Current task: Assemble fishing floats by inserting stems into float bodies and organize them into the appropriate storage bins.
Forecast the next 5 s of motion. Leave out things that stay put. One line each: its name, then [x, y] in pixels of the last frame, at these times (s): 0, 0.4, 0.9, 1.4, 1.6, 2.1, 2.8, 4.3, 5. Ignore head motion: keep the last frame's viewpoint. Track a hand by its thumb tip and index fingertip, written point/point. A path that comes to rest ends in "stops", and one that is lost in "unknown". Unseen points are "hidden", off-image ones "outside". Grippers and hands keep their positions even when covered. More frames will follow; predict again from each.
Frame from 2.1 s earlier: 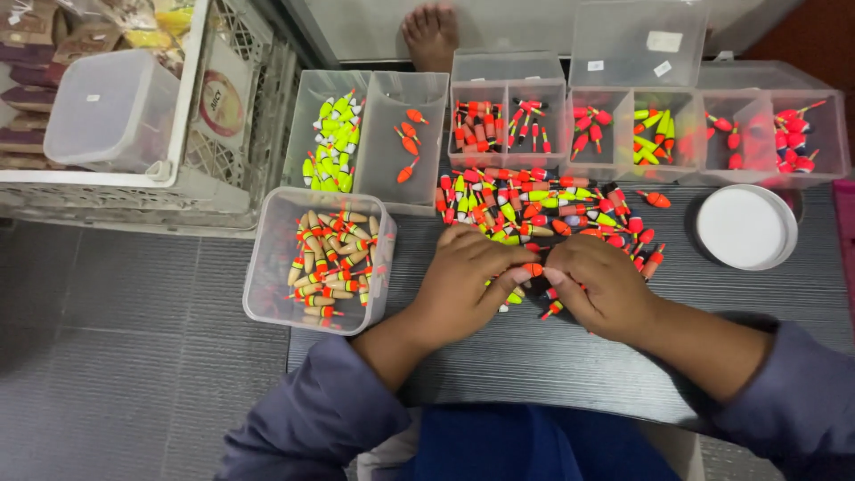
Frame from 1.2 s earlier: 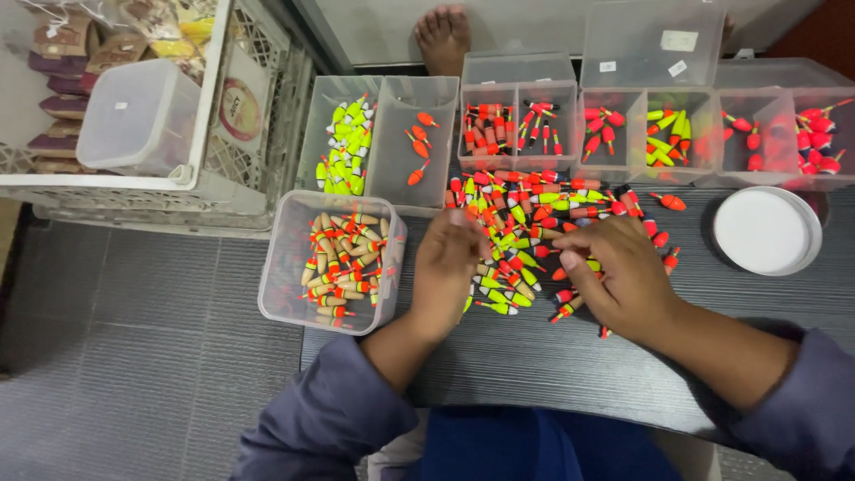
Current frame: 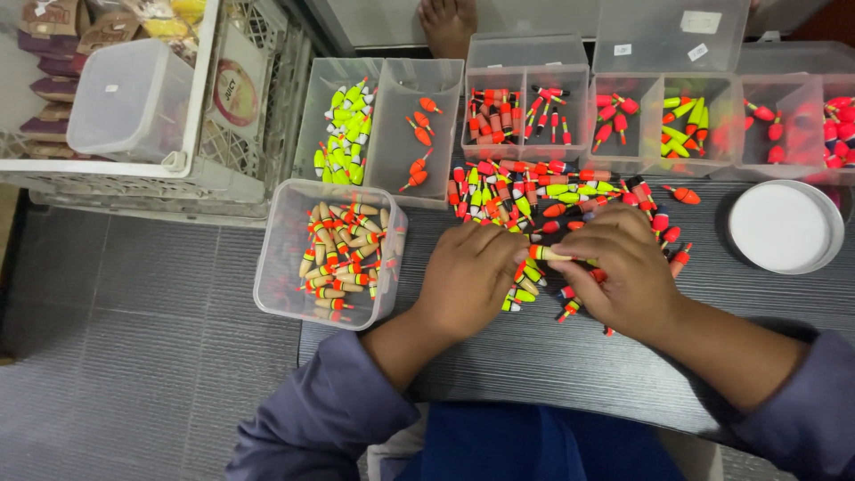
left hand: [522, 252]/[529, 240] [521, 255]/[528, 247] [522, 257]/[530, 247] [525, 257]/[530, 251] [527, 258]/[532, 254] [526, 262]/[531, 254] [527, 260]/[531, 253] [524, 262]/[531, 252] [472, 282]/[459, 260]
right hand: [552, 262]/[554, 245] [556, 258]/[562, 246] [554, 259]/[559, 246] [547, 264]/[555, 245] [547, 267]/[560, 258] [551, 264]/[565, 264] [545, 269]/[556, 255] [545, 279]/[551, 239] [525, 285]/[526, 265]

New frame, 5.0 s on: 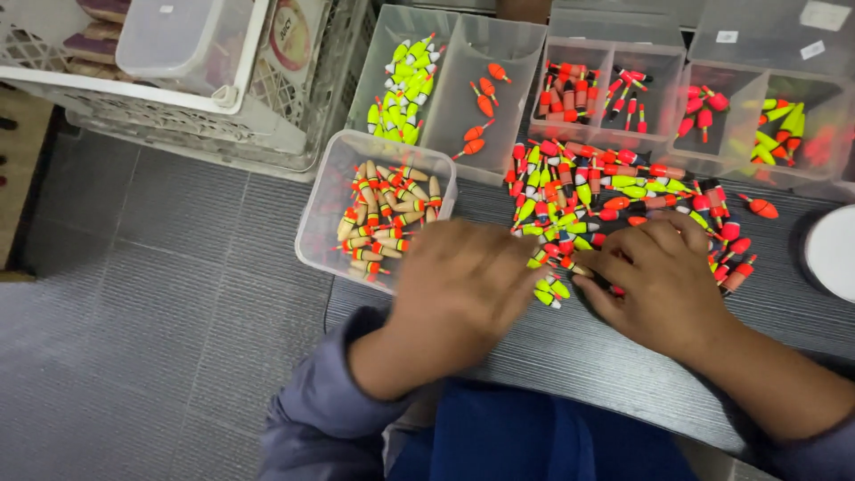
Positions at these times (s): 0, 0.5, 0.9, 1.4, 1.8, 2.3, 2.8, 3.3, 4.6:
wooden float with orange tip: [576, 266] [596, 263] [595, 269] [595, 266] [598, 269] [598, 269] [597, 271] [598, 269] hidden
left hand: [540, 266]/[528, 242] [573, 266]/[571, 253] [568, 270]/[573, 255] [566, 271]/[570, 259] [571, 274]/[572, 263] [567, 273]/[572, 263] [567, 275]/[574, 265] [567, 274]/[574, 265] [432, 252]/[431, 260]
right hand: [576, 279]/[581, 258] [598, 267]/[600, 254] [593, 275]/[600, 256] [593, 279]/[605, 252] [594, 281]/[603, 253] [595, 282]/[604, 259] [600, 277]/[606, 261] [598, 281]/[604, 259] [586, 277]/[609, 248]

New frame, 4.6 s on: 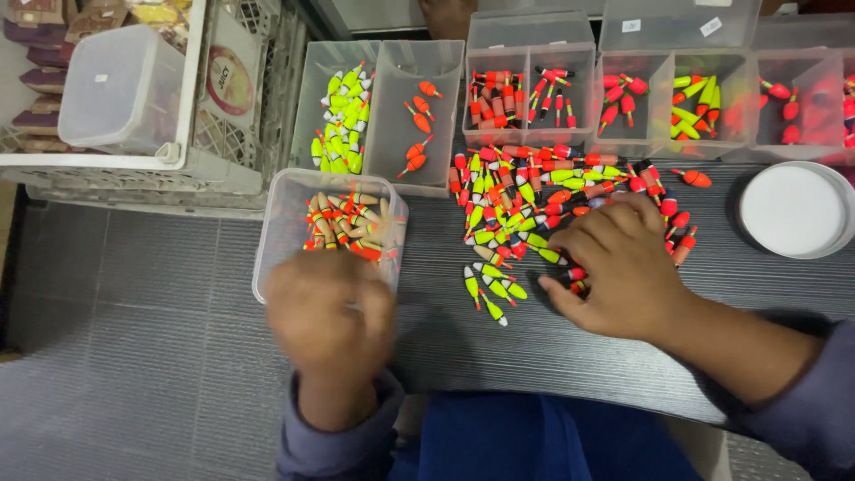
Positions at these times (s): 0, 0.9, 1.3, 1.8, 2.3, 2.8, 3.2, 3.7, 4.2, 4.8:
yellow float with white tip: [493, 271] [543, 274] [545, 274] [547, 275] [549, 283] [548, 281] [550, 283] [557, 266] [553, 273] [297, 150]
left hand: [376, 276]/[377, 284] [518, 278]/[522, 264] [521, 283]/[524, 269] [526, 287]/[527, 275] [526, 290]/[529, 278] [529, 289]/[528, 278] [531, 292]/[531, 279] [529, 278]/[530, 269] [534, 284]/[531, 274] [311, 140]/[285, 121]
right hand: [538, 274]/[554, 242] [544, 278]/[551, 262] [550, 277]/[553, 262] [542, 288]/[549, 263] [546, 295]/[556, 280] [543, 290]/[551, 271] [543, 297]/[545, 270] [548, 282]/[555, 260] [550, 288]/[564, 274] [542, 275]/[545, 255]

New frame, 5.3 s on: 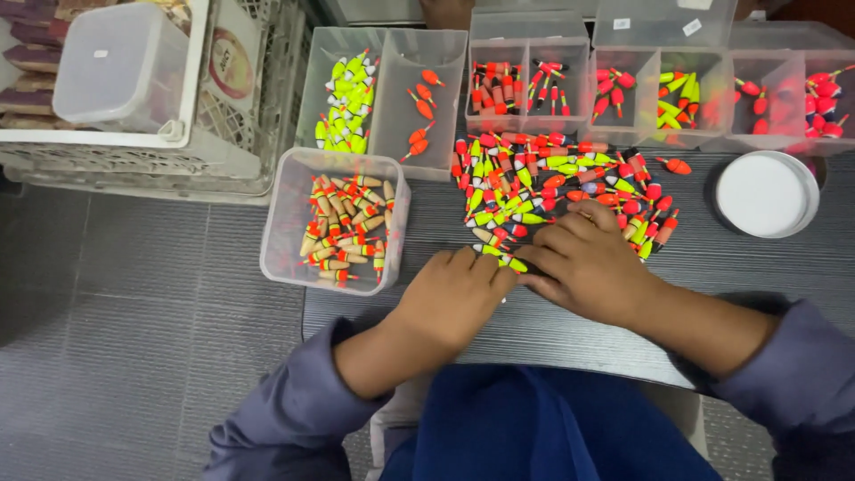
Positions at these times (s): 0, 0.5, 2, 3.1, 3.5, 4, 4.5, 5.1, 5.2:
yellow float with white tip: hidden hidden [562, 209] [566, 215] [566, 215] [565, 214] [564, 213] [543, 198] [493, 209]
left hand: [483, 292]/[503, 277] [474, 277]/[476, 247] [563, 219]/[568, 199] [560, 222]/[561, 209] [563, 223]/[564, 203] [563, 225]/[565, 203] [564, 227]/[565, 204] [546, 217]/[554, 195] [500, 222]/[507, 201]
right hand: [517, 273]/[523, 252] [525, 274]/[525, 251] [582, 210]/[577, 213] [583, 216]/[581, 224] [585, 213]/[581, 224] [582, 215]/[578, 224] [582, 214]/[580, 220] [576, 218]/[570, 204] [554, 234]/[558, 212]

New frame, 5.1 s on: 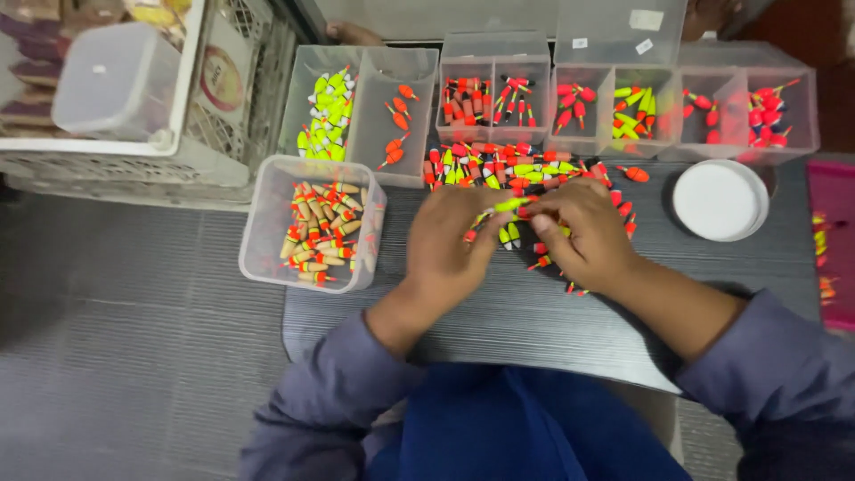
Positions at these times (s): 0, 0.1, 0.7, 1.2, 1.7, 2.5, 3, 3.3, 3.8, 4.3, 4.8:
yellow float with white tip: [509, 204] [456, 214] [313, 262] stops
left hand: [503, 220]/[508, 199] [457, 223]/[459, 202] [465, 263]/[465, 229] [507, 225]/[500, 226] [506, 228]/[500, 229] [504, 222]/[497, 228] [497, 222]/[497, 230] [500, 222]/[497, 232] [500, 220]/[495, 230] [502, 223]/[499, 216] [499, 224]/[498, 217]
right hand: [536, 222]/[532, 210] [517, 237]/[521, 217] [515, 238]/[516, 219] [518, 230]/[525, 216] [525, 230]/[528, 224] [522, 233]/[524, 222] [519, 232]/[523, 220] [524, 229]/[526, 229] [525, 228]/[526, 223] [524, 226]/[529, 208] [529, 230]/[530, 215]

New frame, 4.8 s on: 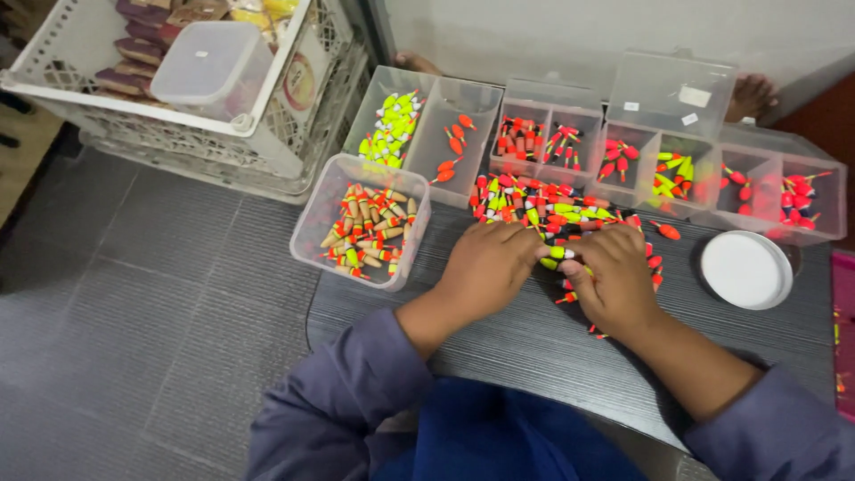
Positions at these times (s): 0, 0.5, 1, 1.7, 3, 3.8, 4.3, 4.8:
left hand: [539, 251]/[537, 245] [423, 175]/[407, 148] [544, 265]/[549, 240] [551, 250]/[552, 236] [565, 262]/[562, 249] [567, 259]/[567, 245] stops
right hand: [564, 262]/[566, 250] [552, 267]/[556, 246] [553, 271]/[561, 246] [556, 257]/[560, 248] [570, 255]/[578, 268] stops

